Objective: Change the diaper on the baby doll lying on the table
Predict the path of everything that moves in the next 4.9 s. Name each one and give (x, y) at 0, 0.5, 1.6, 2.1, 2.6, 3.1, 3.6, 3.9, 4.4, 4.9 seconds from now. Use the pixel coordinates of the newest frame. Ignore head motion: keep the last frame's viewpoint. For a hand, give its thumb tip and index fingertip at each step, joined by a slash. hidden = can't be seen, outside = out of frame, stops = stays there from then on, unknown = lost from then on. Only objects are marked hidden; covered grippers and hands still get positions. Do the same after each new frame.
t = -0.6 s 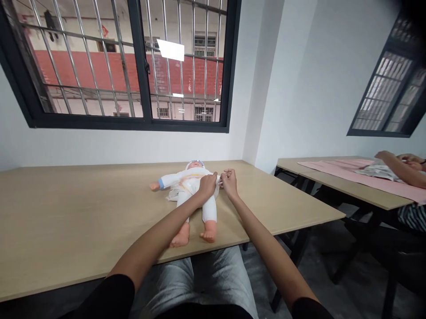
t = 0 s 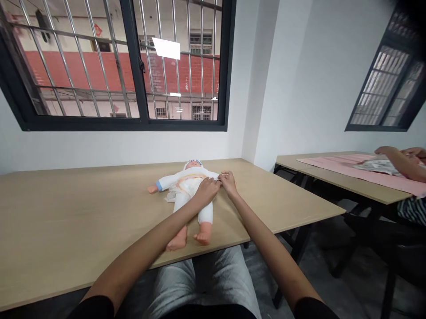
left hand: (216, 187)/(218, 187) (221, 190)/(216, 185) (216, 191)/(210, 184) (215, 191)/(211, 185) (196, 175)/(197, 173) (173, 203)/(174, 197) (175, 190)/(176, 186) (174, 192)/(176, 188) (170, 194)/(169, 184) (172, 182)/(166, 177)
right hand: (220, 177)/(222, 173) (217, 176)/(219, 169) (219, 170)/(217, 173) (221, 180)/(224, 187) (224, 176)/(224, 178) (221, 179)/(222, 182) (221, 179)/(222, 183) (202, 171)/(199, 170) (172, 195)/(175, 191) (175, 191)/(179, 179)

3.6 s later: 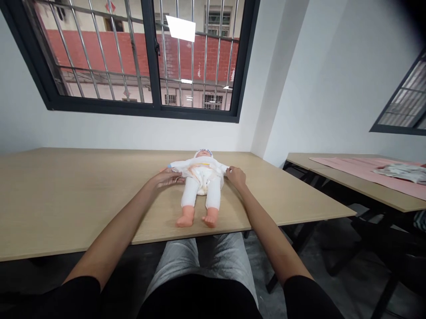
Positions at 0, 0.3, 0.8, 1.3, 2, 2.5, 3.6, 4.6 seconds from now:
left hand: (184, 175)/(185, 172) (184, 177)/(185, 173) (179, 179)/(178, 169) (182, 167)/(176, 162) (192, 169)/(191, 166) (194, 172)/(194, 168) (195, 171)/(199, 166) (195, 172)/(199, 166)
right hand: (229, 170)/(229, 173) (212, 159)/(208, 158) (181, 180)/(183, 176) (184, 176)/(188, 165) (194, 163)/(192, 168) (199, 165)/(195, 170) (212, 159)/(209, 156) (210, 158)/(209, 155)

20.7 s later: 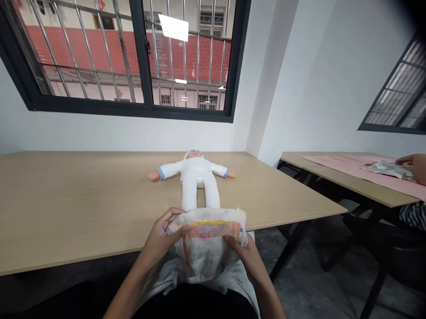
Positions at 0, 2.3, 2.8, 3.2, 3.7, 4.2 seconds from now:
baby doll in white outfit: (196, 174) hidden (194, 174) (193, 163) (200, 158) (201, 160)
white diaper with orange waistband: (208, 242) (210, 248) (317, 148) (259, 193) (223, 197) (197, 193)
right hand: (226, 235)/(222, 226) (230, 229)/(223, 220) (346, 128)/(350, 125) (259, 211)/(249, 199) (236, 221)/(223, 211) (213, 203)/(203, 202)

